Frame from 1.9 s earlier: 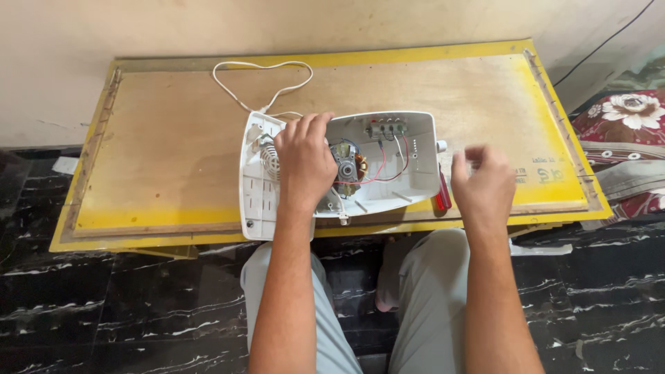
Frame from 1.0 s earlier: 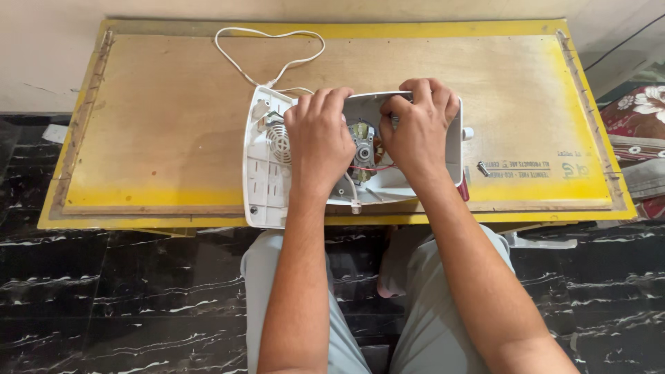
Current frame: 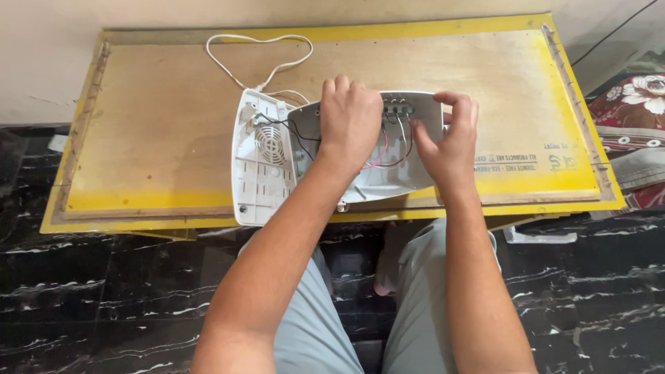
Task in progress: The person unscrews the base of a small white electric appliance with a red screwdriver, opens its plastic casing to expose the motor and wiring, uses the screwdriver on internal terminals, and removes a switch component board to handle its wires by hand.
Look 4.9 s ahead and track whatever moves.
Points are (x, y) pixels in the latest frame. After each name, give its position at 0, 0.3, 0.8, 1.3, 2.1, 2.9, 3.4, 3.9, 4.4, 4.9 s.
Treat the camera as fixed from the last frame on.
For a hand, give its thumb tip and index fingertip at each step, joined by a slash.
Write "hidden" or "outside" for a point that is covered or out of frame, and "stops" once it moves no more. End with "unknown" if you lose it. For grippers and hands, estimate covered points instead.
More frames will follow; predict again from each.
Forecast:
red-handled screwdriver: hidden hidden hidden hidden (447, 176) (470, 130) (400, 174) (391, 166) (386, 159) (382, 157)
left hand: (364, 106)/(364, 109) (364, 104)/(364, 108) (361, 105)/(361, 107) (362, 107)/(361, 110) (364, 110)/(365, 107) (349, 116)/(361, 92) (372, 143)/(367, 100) (372, 140)/(367, 102) (367, 132)/(362, 112) (361, 133)/(363, 113)
right hand: (418, 122)/(438, 98) (408, 127)/(416, 105) (406, 123)/(414, 101) (404, 122)/(412, 101) (442, 154)/(455, 149) (482, 117)/(466, 115) (392, 153)/(388, 166) (388, 145)/(377, 156) (383, 136)/(373, 147) (380, 130)/(373, 138)

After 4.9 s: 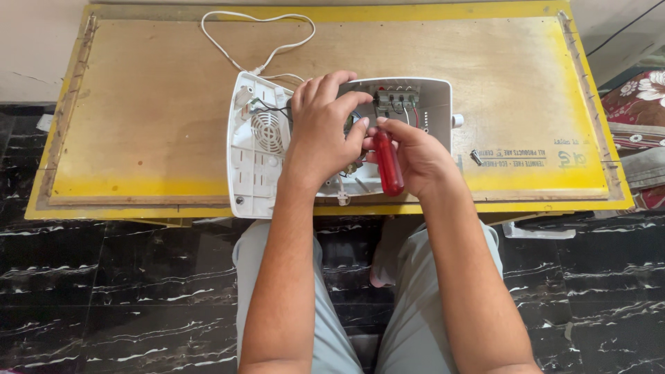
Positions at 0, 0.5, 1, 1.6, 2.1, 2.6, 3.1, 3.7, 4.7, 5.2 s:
red-handled screwdriver: (384, 149) (389, 158) (386, 157) (386, 150) (389, 142) (385, 134) (387, 134) (393, 135) (399, 133) (543, 59)
left hand: (364, 123)/(366, 101) (357, 115)/(365, 100) (375, 133)/(368, 96) (400, 208)/(384, 86) (407, 193)/(362, 83) (406, 181)/(360, 87) (409, 183)/(366, 101) (415, 186)/(366, 97) (418, 177)/(362, 87) (377, 170)/(358, 80)
right hand: (383, 120)/(375, 128) (384, 123)/(369, 125) (386, 123)/(368, 119) (386, 118)/(368, 113) (410, 118)/(401, 108) (385, 128)/(390, 109) (377, 121)/(376, 108) (378, 120)/(377, 107) (373, 117)/(373, 109) (495, 72)/(495, 81)

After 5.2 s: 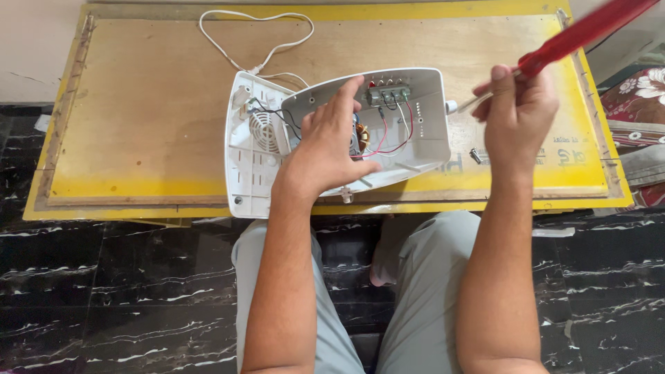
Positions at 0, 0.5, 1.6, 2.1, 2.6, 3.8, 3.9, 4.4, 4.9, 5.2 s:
red-handled screwdriver: (545, 55) (451, 113) hidden (551, 63) (485, 72) (438, 85) (435, 87) (467, 87) (462, 129) hidden
grey push-button switch board: (388, 93) (392, 98) (393, 100) (399, 106) hidden (360, 81) (355, 84) (351, 83) (360, 103) (362, 111)
left hand: (377, 169)/(358, 78) (361, 163)/(363, 89) (379, 136)/(374, 100) (380, 113)/(388, 100) (384, 118)/(385, 126) (364, 85)/(352, 71) (356, 89)/(344, 78) (353, 93)/(340, 83) (349, 132)/(343, 116) (361, 140)/(344, 105)
right hand: (497, 69)/(496, 77) (446, 125)/(452, 133) (438, 122)/(451, 125) (542, 61)/(558, 70) (467, 73)/(494, 59) (419, 93)/(442, 83) (416, 95)/(440, 85) (456, 82)/(479, 75) (451, 126)/(460, 123) (435, 128)/(449, 126)

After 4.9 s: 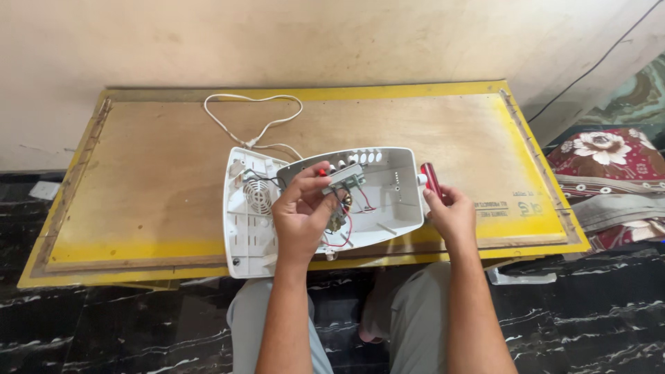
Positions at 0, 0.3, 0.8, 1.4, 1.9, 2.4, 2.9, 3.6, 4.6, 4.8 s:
grey push-button switch board: (344, 175) (348, 182) (359, 190) (349, 188) (345, 184) (346, 183) (348, 185) (347, 184) (340, 179) (338, 179)
left hand: (336, 194)/(331, 182) (347, 201)/(331, 173) (355, 208)/(337, 168) (345, 204)/(334, 172) (343, 198)/(330, 169) (344, 198)/(330, 170) (345, 200)/(332, 171) (345, 198)/(330, 171) (339, 194)/(323, 168) (340, 194)/(324, 167)
right hand: (423, 185)/(431, 182) (410, 187)/(422, 184) (409, 200)/(423, 194) (391, 185)/(390, 189) (367, 197)/(367, 187) (375, 195)/(375, 188) (375, 195)/(381, 185) (370, 196)/(373, 184) (365, 202)/(367, 176) (375, 195)/(377, 172)

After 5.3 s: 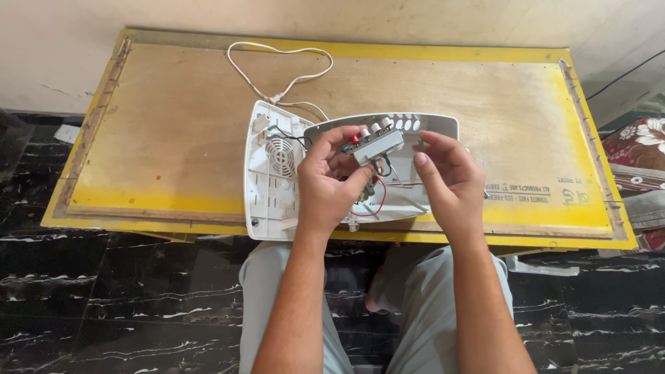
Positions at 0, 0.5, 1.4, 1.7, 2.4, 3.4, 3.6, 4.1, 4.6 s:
grey push-button switch board: (376, 144) (378, 145) (385, 149) (382, 144) (386, 148) (394, 151) (393, 151) (377, 138) (361, 144)
left hand: (375, 162)/(361, 130) (374, 163)/(362, 129) (383, 167)/(371, 132) (380, 164)/(368, 130) (379, 168)/(369, 132) (382, 172)/(377, 139) (383, 173)/(376, 139) (367, 161)/(352, 122) (378, 165)/(354, 123)
right hand: (419, 155)/(421, 135) (399, 161)/(407, 155) (398, 168)/(402, 155) (398, 172)/(401, 151) (391, 172)/(393, 166) (396, 177)/(402, 165) (395, 177)/(403, 165) (386, 182)/(393, 167) (408, 162)/(400, 161)

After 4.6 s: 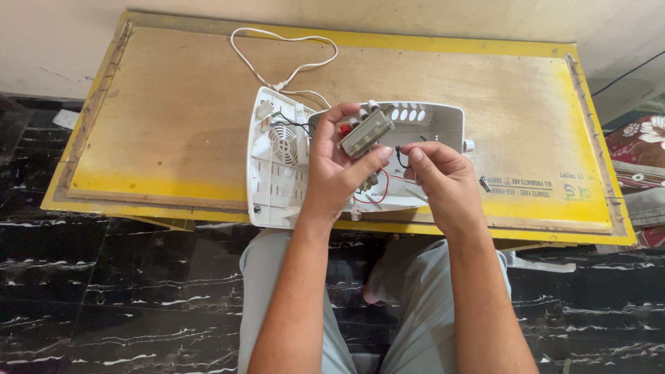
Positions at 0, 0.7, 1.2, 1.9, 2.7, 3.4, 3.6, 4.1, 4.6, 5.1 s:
grey push-button switch board: (366, 131) (369, 137) (373, 139) (376, 145) (367, 138) (362, 126) (361, 125) (372, 129) (371, 131) (345, 124)
left hand: (383, 153)/(360, 110) (393, 153)/(366, 115) (392, 153)/(369, 113) (394, 161)/(368, 112) (385, 149)/(353, 109) (363, 142)/(357, 109) (363, 141)/(355, 104) (368, 144)/(366, 108) (370, 145)/(366, 109) (341, 135)/(339, 105)
right hand: (413, 151)/(404, 150) (426, 150)/(412, 149) (410, 158)/(405, 152) (410, 157)/(409, 150) (404, 156)/(407, 150) (423, 146)/(417, 140) (433, 141)/(437, 133) (381, 163)/(381, 148) (377, 164)/(382, 149) (371, 176)/(381, 136)

